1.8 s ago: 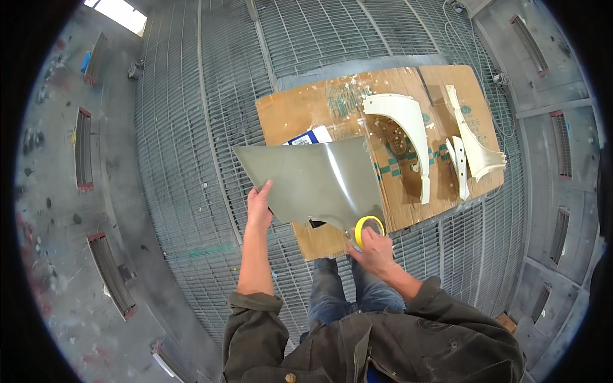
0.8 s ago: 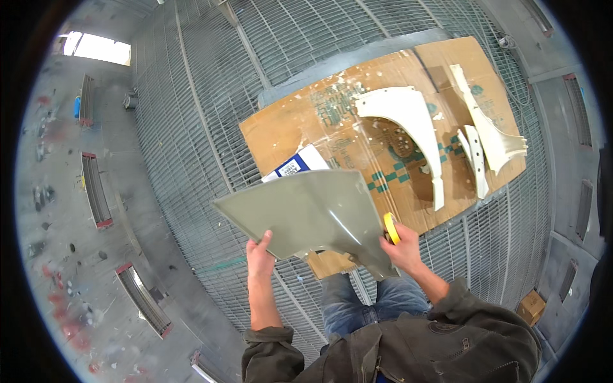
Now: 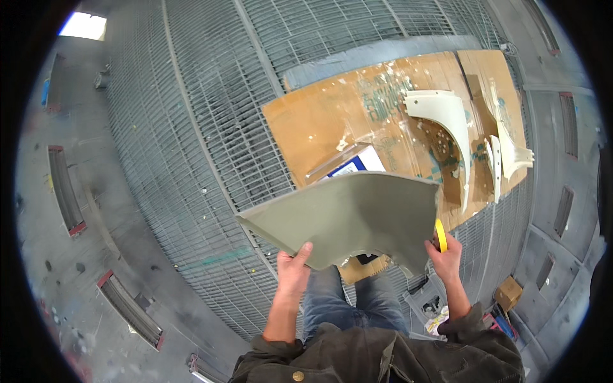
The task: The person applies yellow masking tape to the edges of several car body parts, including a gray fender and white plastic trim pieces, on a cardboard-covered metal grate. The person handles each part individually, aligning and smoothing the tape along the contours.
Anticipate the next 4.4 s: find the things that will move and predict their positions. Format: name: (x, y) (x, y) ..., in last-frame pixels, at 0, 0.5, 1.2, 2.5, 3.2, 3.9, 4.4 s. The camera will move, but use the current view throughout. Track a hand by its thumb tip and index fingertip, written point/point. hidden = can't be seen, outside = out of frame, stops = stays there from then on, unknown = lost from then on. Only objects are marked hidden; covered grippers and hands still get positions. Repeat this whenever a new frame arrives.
gray car fender: (354, 216) (344, 208) (370, 216) (365, 209) stops
yellow masking tape roll: (440, 236) (435, 224) (464, 259) (402, 292) (347, 308) (371, 318) (380, 327)
left hand: (308, 244)/(306, 233) (300, 241)/(295, 228) (300, 276)/(293, 269) (393, 300)/(391, 291) (335, 299)/(333, 294) (359, 318)/(365, 309) (371, 336)/(383, 324)
right hand: (426, 243)/(433, 242) (421, 235)/(423, 225) (452, 273)/(452, 266) (385, 305)/(394, 294) (329, 313)/(340, 310) (349, 320)/(359, 319) (350, 330)/(365, 326)

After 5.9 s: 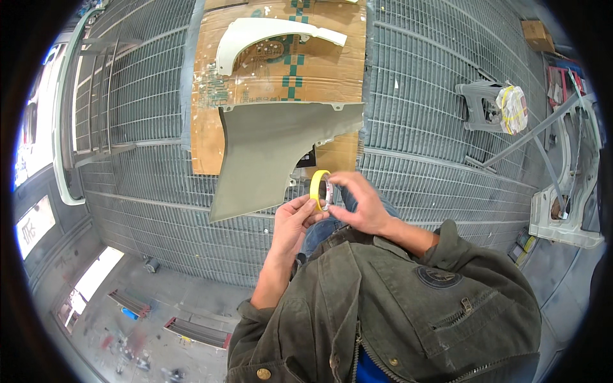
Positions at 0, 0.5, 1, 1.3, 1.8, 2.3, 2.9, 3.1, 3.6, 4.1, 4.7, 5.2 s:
yellow masking tape roll: (321, 191) (328, 189) (324, 198) (324, 193) (340, 185) (333, 175) (333, 173) (333, 174) (338, 176) (349, 188) (381, 202) (369, 194)
yellow tape strip: hidden hidden hidden hidden (302, 164) (300, 154) (300, 154) (299, 154) (299, 153) (303, 156) (298, 149) (294, 142)
left hand: (311, 199)/(318, 195) (318, 198)/(312, 187) (312, 200)/(305, 198) (314, 194)/(309, 188) (273, 147)/(273, 147) (277, 144)/(274, 140) (299, 157)/(279, 149) (295, 153)/(274, 148) (296, 149)/(272, 143) (293, 147)/(269, 142) (284, 143)/(268, 144) (268, 139)/(264, 141)
right hand: (331, 208)/(334, 181) (329, 211)/(329, 207) (328, 217)/(329, 214) (325, 205)/(329, 204) (331, 178)/(328, 181) (321, 165)/(322, 172) (322, 165)/(324, 174) (322, 165)/(324, 174) (324, 168)/(324, 176) (341, 179)/(339, 187) (381, 181)/(374, 187) (363, 182)/(356, 186)

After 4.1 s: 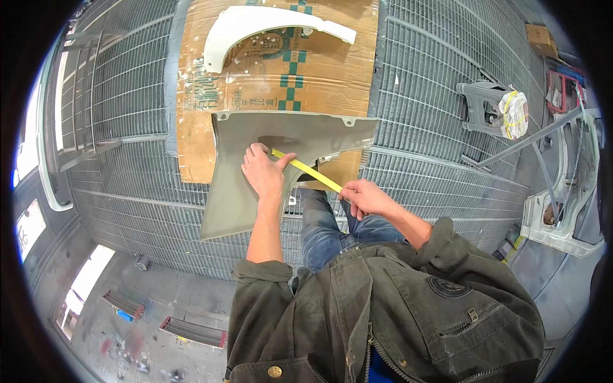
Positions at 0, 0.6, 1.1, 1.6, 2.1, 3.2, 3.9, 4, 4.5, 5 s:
gray car fender: (266, 148) (266, 149) (267, 151) (264, 160) (261, 164) stops
yellow masking tape roll: (352, 202) (383, 213) (372, 207) (345, 191) (299, 180) (329, 205) (357, 177) (349, 182) (340, 190) (323, 173)
yellow tape strip: (305, 169) (299, 161) (295, 153) stops
yellow tape strip: hidden hidden hidden hidden hidden (199, 268) (158, 285) (172, 250) (192, 213) (188, 213)
left hand: (292, 156)/(266, 150) (282, 151)/(264, 153) (265, 147)/(260, 149) (272, 160)/(267, 157) (295, 188)/(291, 178) (268, 215)/(238, 212) (238, 198)/(220, 193) (237, 184)/(220, 179) (237, 173)/(212, 171) (245, 171)/(201, 172)
right hand: (344, 192)/(341, 200) (384, 192)/(376, 197) (367, 195)/(359, 198) (345, 190)/(336, 171) (298, 193)/(285, 162) (320, 202)/(327, 206) (345, 152)/(341, 162) (336, 160)/(331, 169) (328, 170)/(323, 179) (314, 163)/(310, 169)

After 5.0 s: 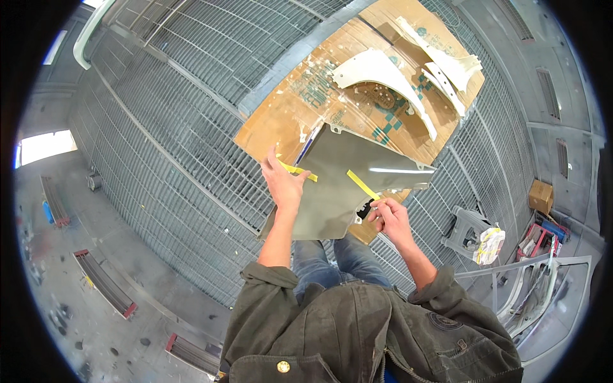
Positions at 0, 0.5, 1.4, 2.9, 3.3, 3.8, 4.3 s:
gray car fender: (335, 177) (340, 178) (339, 193) (358, 178) (337, 177) (329, 168) (319, 168)
yellow masking tape roll: (381, 214) (429, 152) (408, 179) (426, 190) (407, 200) (397, 200) (412, 191)
yellow tape strip: (297, 171) (309, 174) (322, 178) (322, 178) (322, 178) (322, 178) hidden
left hand: (306, 175)/(271, 147) (309, 183)/(274, 146) (337, 159)/(341, 167) (350, 201)/(345, 191) (336, 216)/(332, 207) (317, 210)/(315, 207) (310, 210)/(310, 210)
right hand: (380, 203)/(371, 206) (410, 160)/(421, 137) (403, 197)/(400, 184) (413, 192)/(421, 191) (389, 207)/(403, 203) (375, 211)/(392, 204) (395, 196)/(405, 191)

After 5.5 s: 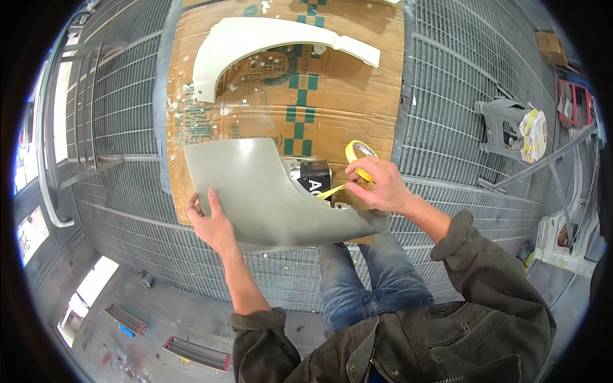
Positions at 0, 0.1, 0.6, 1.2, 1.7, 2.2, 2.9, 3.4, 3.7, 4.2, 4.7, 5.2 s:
gray car fender: (261, 196) (260, 195) (284, 199) (287, 193) (284, 187) (266, 184) (262, 187) (304, 170) (305, 163) (305, 164) (307, 162) (309, 161)
yellow masking tape roll: (363, 160) (362, 159) (348, 155) (341, 155) (349, 173) (348, 184) (330, 191) (341, 186) stops
yellow tape strip: (187, 233) (187, 233) (187, 233) (187, 233) (187, 233) (187, 233) (187, 233) (187, 232) (197, 235) (197, 233) (213, 220) (221, 208)
left hand: (211, 190)/(196, 195) (210, 186)/(196, 190) (279, 206)/(263, 186) (279, 208)/(264, 186) (282, 210)/(266, 187) (285, 210)/(270, 187) (271, 228)/(266, 223) (230, 225)/(216, 218) (229, 223)/(217, 217) (223, 223)/(218, 218) (229, 210)/(236, 208) (236, 201)/(242, 208)
right hand: (349, 185)/(349, 172) (348, 183)/(347, 170) (329, 180)/(329, 164) (322, 178)/(329, 159) (335, 182)/(334, 167) (343, 189)/(337, 173) (316, 216)/(314, 197) (336, 207)/(330, 187) (335, 207)/(330, 188) (333, 207)/(330, 189) (333, 207)/(332, 188) (333, 207)/(335, 187)

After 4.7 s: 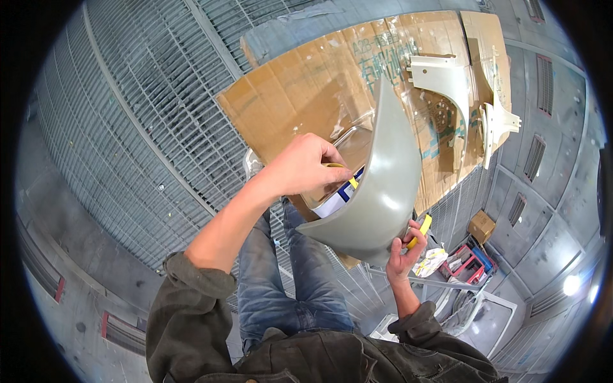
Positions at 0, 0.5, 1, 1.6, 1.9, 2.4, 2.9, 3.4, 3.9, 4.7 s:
yellow masking tape roll: (419, 233) (419, 231) (419, 232) (426, 246) (427, 247) (433, 252) (396, 283) (386, 299) (385, 281) (396, 279)
short yellow tape piece: hidden hidden hidden hidden hidden hidden hidden hidden (335, 155) (324, 174)
left hand: (349, 175)/(341, 175) (351, 170)/(333, 176) (345, 150)/(326, 171) (347, 209)/(336, 198) (344, 209)/(334, 203) (341, 222)/(337, 217) (386, 288)/(389, 280) (377, 304)/(376, 305) (348, 160)/(333, 157) (329, 163)/(318, 164)
right hand: (393, 238)/(411, 229) (394, 238)/(411, 229) (394, 238)/(412, 229) (415, 243)/(423, 236) (419, 244)/(424, 237) (433, 258)/(438, 243) (387, 298)/(402, 263) (395, 275)/(383, 275) (405, 267)/(392, 266) (411, 272)/(402, 270)

